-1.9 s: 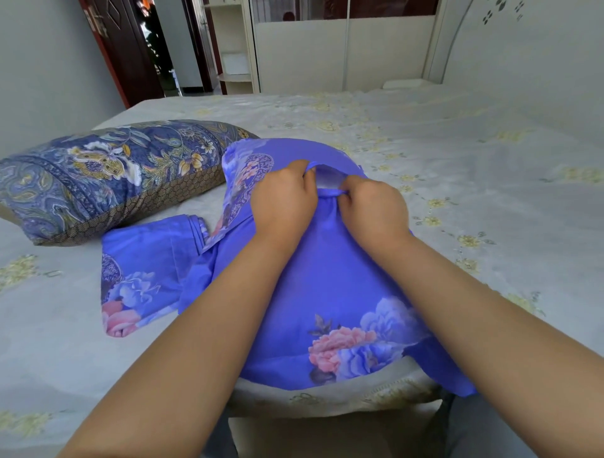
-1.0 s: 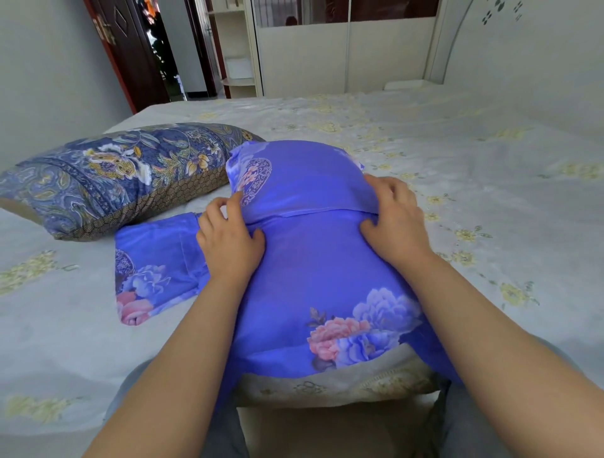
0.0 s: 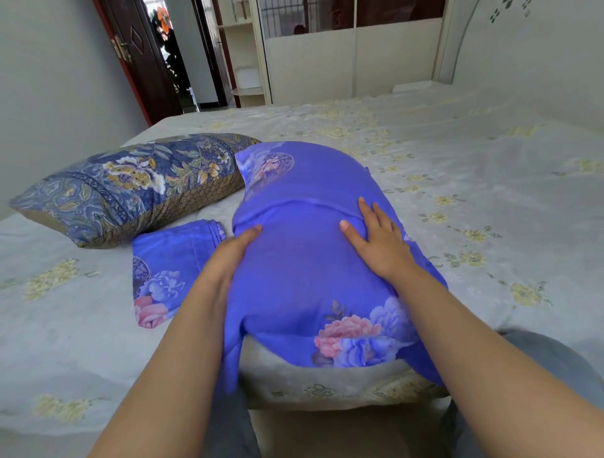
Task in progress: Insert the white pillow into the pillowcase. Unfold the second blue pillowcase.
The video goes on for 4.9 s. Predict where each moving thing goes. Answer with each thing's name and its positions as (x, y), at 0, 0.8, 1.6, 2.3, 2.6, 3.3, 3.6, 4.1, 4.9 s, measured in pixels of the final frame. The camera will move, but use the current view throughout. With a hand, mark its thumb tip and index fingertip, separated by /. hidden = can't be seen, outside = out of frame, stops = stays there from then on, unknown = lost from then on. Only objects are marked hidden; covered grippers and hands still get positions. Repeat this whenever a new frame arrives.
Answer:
pillow in blue floral case: (311, 241) (368, 218) (399, 189) (469, 163) (411, 121) stops
navy paisley patterned pillow: (137, 186) (137, 186) (137, 186) (137, 186) (137, 186) (137, 186) (154, 182) (190, 180) (457, 201)
left hand: (264, 225)/(270, 237) (431, 224)/(438, 212) (403, 201)/(386, 168) (445, 250)/(441, 242) (342, 238)/(346, 235) (164, 245)/(163, 233) (141, 232)/(133, 237) (132, 239)/(115, 226) (327, 265)/(324, 259)
right hand: (342, 224)/(359, 198) (456, 139)/(448, 138) (503, 178)/(510, 167) (456, 220)/(472, 197) (362, 228)/(358, 229) (186, 204)/(189, 162) (185, 180)/(171, 175) (182, 178)/(163, 179) (406, 255)/(391, 254)

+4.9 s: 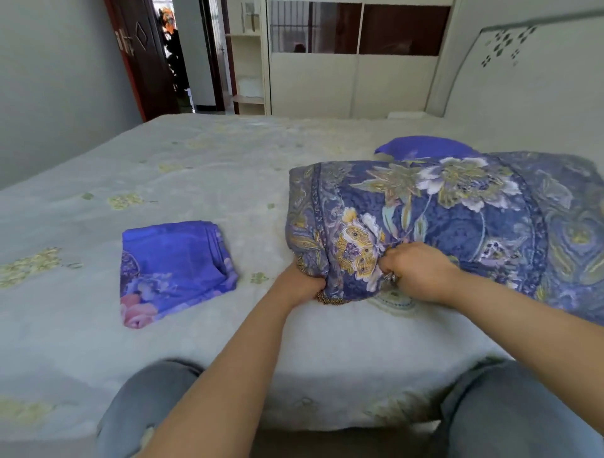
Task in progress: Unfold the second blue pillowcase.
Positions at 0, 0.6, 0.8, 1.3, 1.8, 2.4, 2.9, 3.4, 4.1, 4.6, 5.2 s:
navy paisley patterned pillow: (453, 227) (394, 223) stops
blue floral pillowcase: (175, 267) (178, 263) (170, 263) (178, 262) (190, 283) (189, 289) (183, 291) (128, 298) (197, 300) (191, 283) (149, 246)
left hand: (328, 279)/(325, 273) (208, 268)/(202, 269) (193, 264)/(193, 276) (191, 278)/(206, 271) (217, 306)/(207, 316) (191, 296)/(193, 304) (165, 272)/(171, 274) outside/(30, 230) (110, 282)/(56, 275) (115, 268)/(126, 264) (142, 253)/(97, 231)
right hand: (406, 275)/(391, 273) (233, 273)/(229, 265) (204, 280)/(200, 259) (198, 277)/(200, 276) (216, 307)/(223, 319) (222, 296)/(213, 290) (169, 365)/(196, 346) (137, 265)/(165, 296) (295, 189)/(287, 180) (250, 174)/(273, 156) (200, 179)/(217, 152)

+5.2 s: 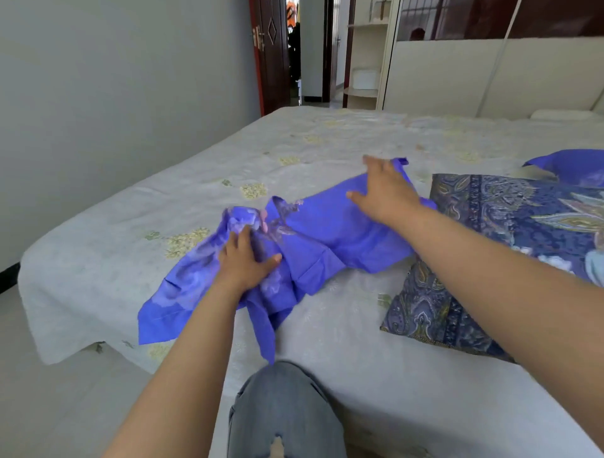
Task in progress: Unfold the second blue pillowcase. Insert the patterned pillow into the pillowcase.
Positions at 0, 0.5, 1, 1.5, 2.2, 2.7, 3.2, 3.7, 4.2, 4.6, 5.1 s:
navy paisley patterned pillow: (528, 246) (528, 246) (528, 246) (528, 246) (528, 246) (528, 246) (528, 246) (593, 272) outside outside outside
blue floral pillowcase: (293, 250) (276, 266) (303, 272) (318, 168) (278, 266) (277, 264) (274, 261) (265, 261) stops
left hand: (281, 254)/(245, 225) (233, 272)/(218, 272) (272, 308)/(267, 304) (182, 122)/(194, 134) (303, 272)/(284, 253) (296, 269)/(294, 272) (261, 235)/(256, 226) (507, 373)/(523, 310) (445, 328)/(426, 252) (466, 315)/(502, 283) (517, 285)/(535, 271)
right hand: (348, 190)/(367, 162) (331, 233)/(331, 237) (343, 205)/(341, 207) (417, 80)/(419, 70) (296, 312)/(293, 312) (311, 287)/(314, 265) (333, 254)/(335, 256) (451, 205)/(477, 188) (492, 226)/(533, 185) (519, 227)/(554, 235) (541, 226)/(554, 234)

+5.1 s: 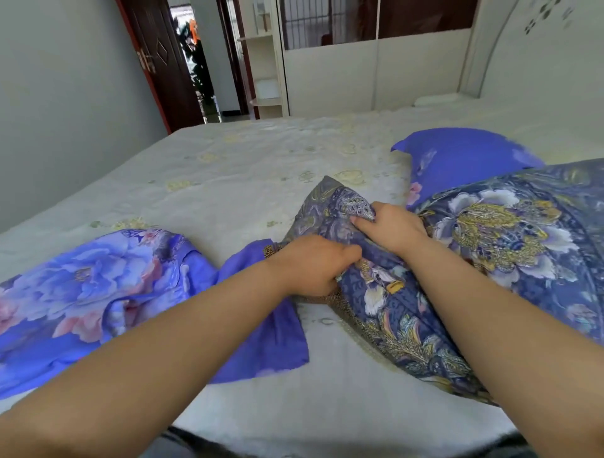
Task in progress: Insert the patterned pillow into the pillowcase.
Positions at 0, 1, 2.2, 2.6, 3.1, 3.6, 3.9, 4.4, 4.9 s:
navy paisley patterned pillow: (477, 264) (457, 286) (206, 323) (156, 331) (141, 348) (177, 330) (193, 325) (198, 325) (207, 312)
blue floral pillowcase: (132, 297) (132, 297) (95, 312) (59, 311) (86, 363) (92, 353) (93, 348) (101, 354) (122, 320)
left hand: (334, 275)/(348, 257) (329, 283)/(318, 272) (99, 290)/(102, 297) (112, 274)/(102, 274) (52, 250)/(51, 256) (100, 246)/(96, 236) (117, 232)/(117, 244) (97, 237)/(99, 232) (67, 287)/(64, 259)
right hand: (352, 213)/(372, 217) (321, 322)/(331, 247) (187, 247)/(202, 205) (159, 271)/(165, 226) (131, 339)/(91, 298) (134, 324)/(104, 273) (128, 327)/(111, 285) (133, 327)/(101, 280) (147, 306)/(141, 257)

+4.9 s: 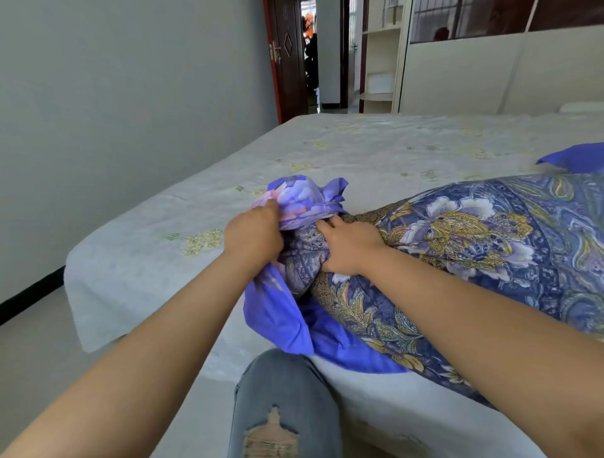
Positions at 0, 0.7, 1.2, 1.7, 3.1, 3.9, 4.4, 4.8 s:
navy paisley patterned pillow: (467, 269) (473, 268) (471, 262) (465, 260) (439, 259) (474, 256) (497, 264) (497, 269)
blue floral pillowcase: (283, 269) (281, 255) (293, 239) (310, 227) (287, 238) (309, 208) (341, 263) (330, 260)
left hand: (272, 231)/(269, 209) (293, 226)/(292, 222) (282, 260)/(270, 263) (302, 261)/(300, 272) (268, 246)/(247, 238) (252, 186)/(258, 187) (266, 254)/(263, 268) (273, 264)/(277, 273)
right hand: (318, 261)/(315, 219) (327, 243)/(331, 206) (333, 235)/(337, 202) (346, 211)/(352, 206) (309, 232)/(321, 248) (347, 281)/(355, 285) (454, 303)/(455, 308) (369, 231)/(407, 227)

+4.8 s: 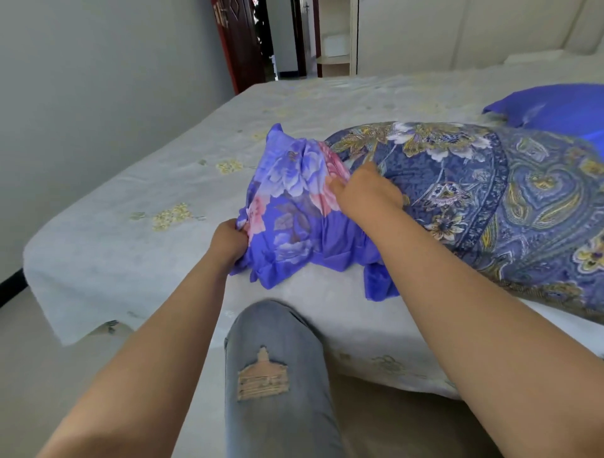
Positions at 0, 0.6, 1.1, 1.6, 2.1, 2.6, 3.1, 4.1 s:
navy paisley patterned pillow: (444, 198) (474, 199) (472, 195) (464, 216) (472, 227) (483, 238) (503, 241) (489, 229)
blue floral pillowcase: (297, 208) (324, 201) (313, 215) (312, 229) (304, 237) (298, 248) (297, 239) (320, 209)
left hand: (245, 225)/(250, 234) (231, 226)/(236, 230) (281, 131)/(277, 156) (260, 142)/(280, 161) (276, 121)/(280, 141) (251, 117)/(265, 141) (199, 115)/(221, 127) (363, 146)/(325, 139)
right hand: (331, 177)/(365, 171) (427, 167)/(433, 157) (387, 230)/(396, 235) (331, 135)/(356, 152) (320, 139)/(333, 151) (328, 144)/(330, 161) (356, 123)/(351, 126) (466, 90)/(468, 90)

